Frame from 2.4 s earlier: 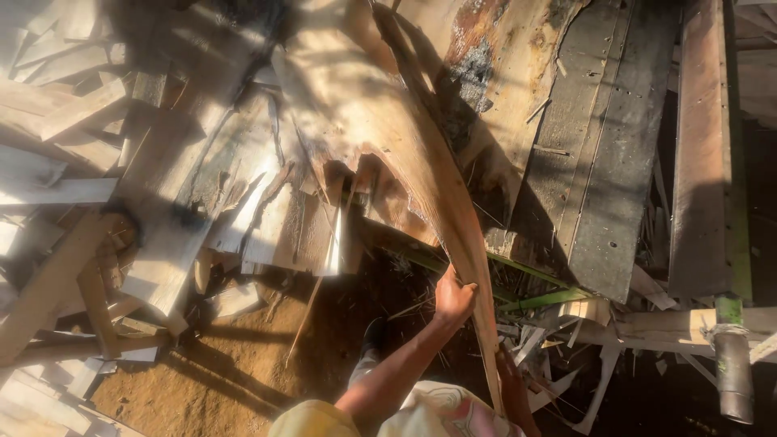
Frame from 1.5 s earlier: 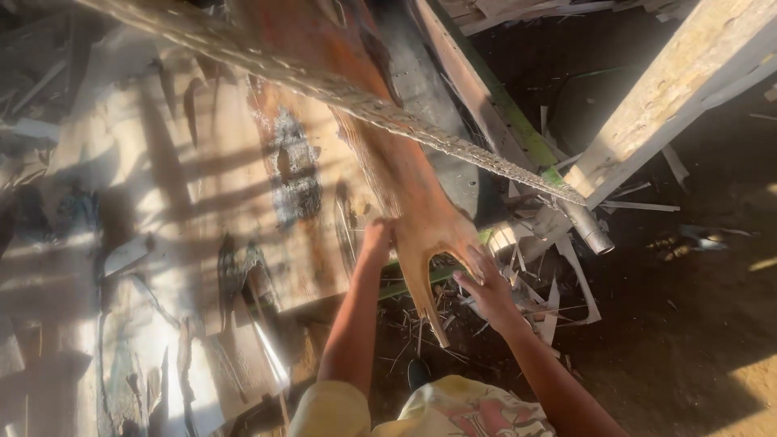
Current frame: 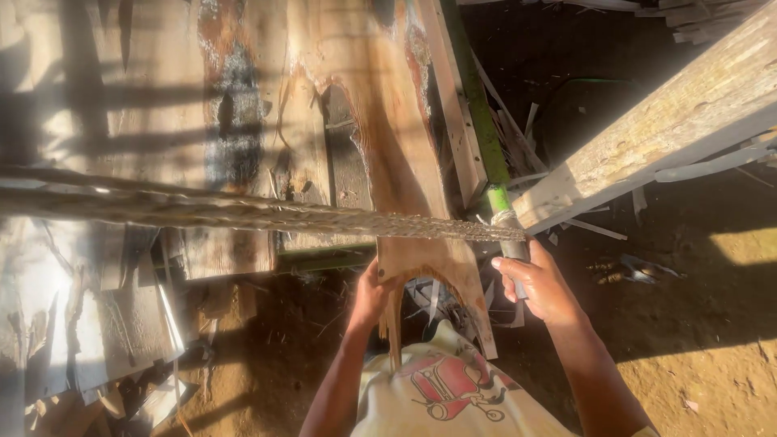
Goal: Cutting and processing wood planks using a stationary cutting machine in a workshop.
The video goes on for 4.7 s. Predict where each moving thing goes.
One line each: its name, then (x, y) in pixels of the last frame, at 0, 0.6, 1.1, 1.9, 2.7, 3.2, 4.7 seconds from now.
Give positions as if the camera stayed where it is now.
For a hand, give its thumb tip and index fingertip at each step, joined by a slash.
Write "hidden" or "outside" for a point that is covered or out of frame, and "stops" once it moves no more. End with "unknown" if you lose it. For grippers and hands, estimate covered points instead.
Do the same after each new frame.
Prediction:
long wood veneer sheet: (395, 140) (399, 132) (408, 134) (390, 136) (379, 117) (373, 100) (275, 104)
green cutter blade lever with metal handle: (474, 121) (466, 119) (466, 135) (475, 135) (471, 134) stops
left hand: (399, 275)/(394, 253) (389, 221)/(394, 216) (402, 220)/(398, 204) (384, 240)/(373, 224) (418, 194)/(403, 179) (384, 153)/(388, 151) (249, 171)/(242, 146)

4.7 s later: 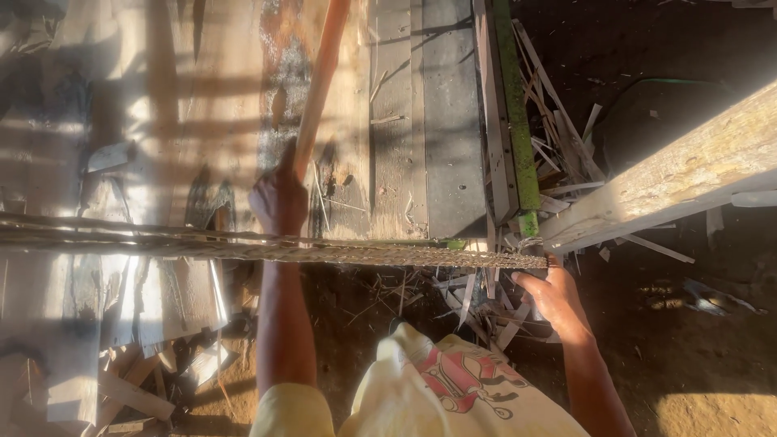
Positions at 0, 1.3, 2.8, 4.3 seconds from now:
long wood veneer sheet: (316, 103) (229, 190) (445, 165) (469, 143)
green cutter blade lever with metal handle: (516, 134) (531, 141) stops
left hand: (286, 169)/(282, 145) (234, 205)/(226, 204) (399, 172)/(403, 177) (449, 201)/(437, 174)
right hand: (516, 273)/(525, 256) (479, 230)/(476, 226) (535, 322)/(532, 310) (536, 282)/(549, 251)

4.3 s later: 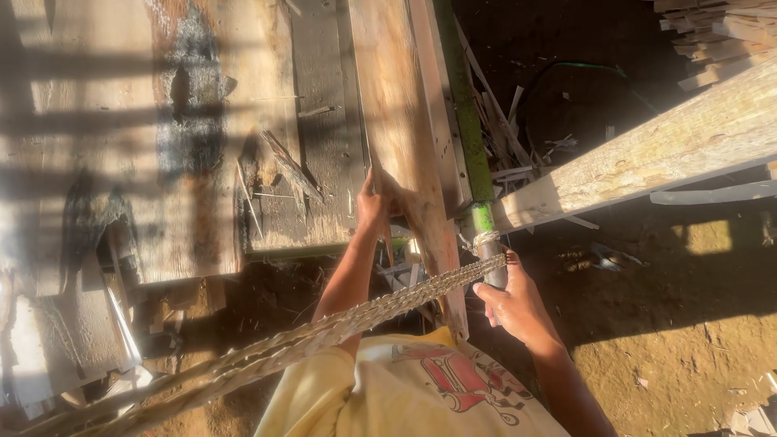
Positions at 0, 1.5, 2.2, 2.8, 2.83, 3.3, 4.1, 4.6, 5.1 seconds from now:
long wood veneer sheet: (401, 134) (408, 159) (390, 162) (383, 144) (377, 141) (350, 110) (270, 129) (347, 133) (338, 137)
green cutter blade lever with metal handle: (467, 127) (454, 171) (481, 176) (427, 137) stops
ragged wood veneer offcut: hidden hidden hidden hidden hidden (498, 142) (69, 186) stops
left hand: (386, 197)/(370, 168) (396, 194)/(386, 169) (381, 193)/(369, 167) (376, 204)/(347, 185) (374, 205)/(344, 186) (348, 212)/(320, 196) (213, 220)/(223, 212) (355, 230)/(360, 226) (341, 196)/(350, 203)
right hand: (476, 286)/(486, 251) (460, 292)/(474, 270) (496, 277)/(492, 257) (457, 276)/(458, 272) (457, 275)/(457, 273) (518, 243)/(522, 245) (322, 176)/(309, 153) (448, 271)/(448, 262) (416, 302)/(409, 290)

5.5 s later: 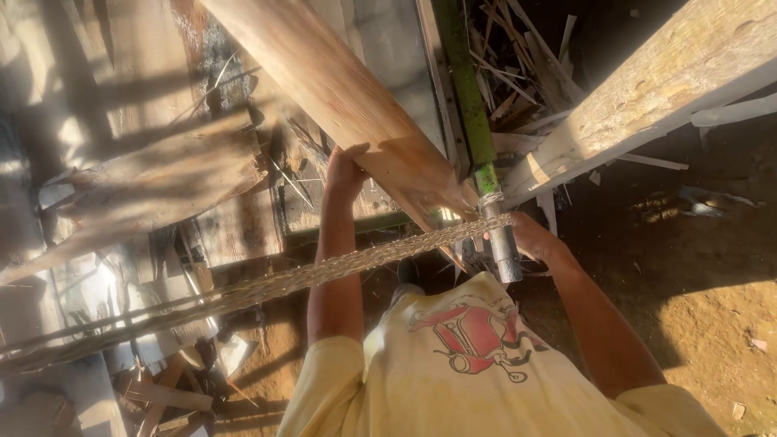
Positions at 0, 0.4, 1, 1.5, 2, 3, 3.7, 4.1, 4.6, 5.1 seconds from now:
long wood veneer sheet: (334, 97) (238, 142) (263, 155) (259, 151) (274, 108) (312, 171) (279, 140) (291, 137) (298, 139) (292, 134)
green cutter blade lever with metal handle: (467, 103) (467, 103) (439, 81) (451, 118) (447, 103) (453, 107) (454, 117) (460, 93) (461, 97) (460, 118)
left hand: (354, 140)/(362, 140) (315, 159)/(308, 155) (351, 149)/(354, 152) (354, 149)/(356, 152) (341, 176)/(342, 174) (315, 202)/(327, 209) (288, 164)/(282, 164) (288, 160)/(287, 158) (299, 154)/(297, 155) (297, 162)/(291, 163)
right hand: (487, 231)/(483, 230) (519, 193)/(516, 177) (483, 229)/(492, 197) (475, 248)/(496, 229) (479, 241)/(488, 228) (491, 249)/(502, 224) (483, 247)/(500, 225) (508, 235)/(513, 211) (498, 239)/(511, 218) (484, 258)/(513, 244)

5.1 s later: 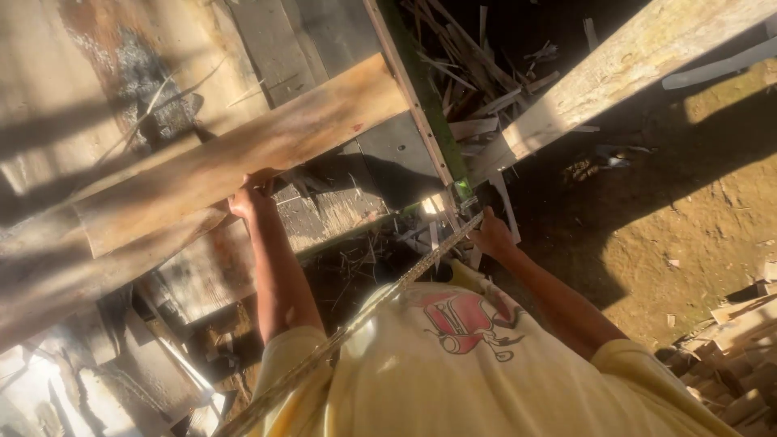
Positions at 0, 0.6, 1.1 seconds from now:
long wood veneer sheet: (243, 152) (229, 139) (232, 139)
green cutter blade lever with metal handle: (431, 109) (454, 87) (463, 88)
left hand: (249, 181)/(241, 182) (240, 168)/(225, 169) (243, 168)/(229, 165)
right hand: (472, 245)/(494, 225) (501, 226)/(509, 208) (524, 224)/(526, 199)

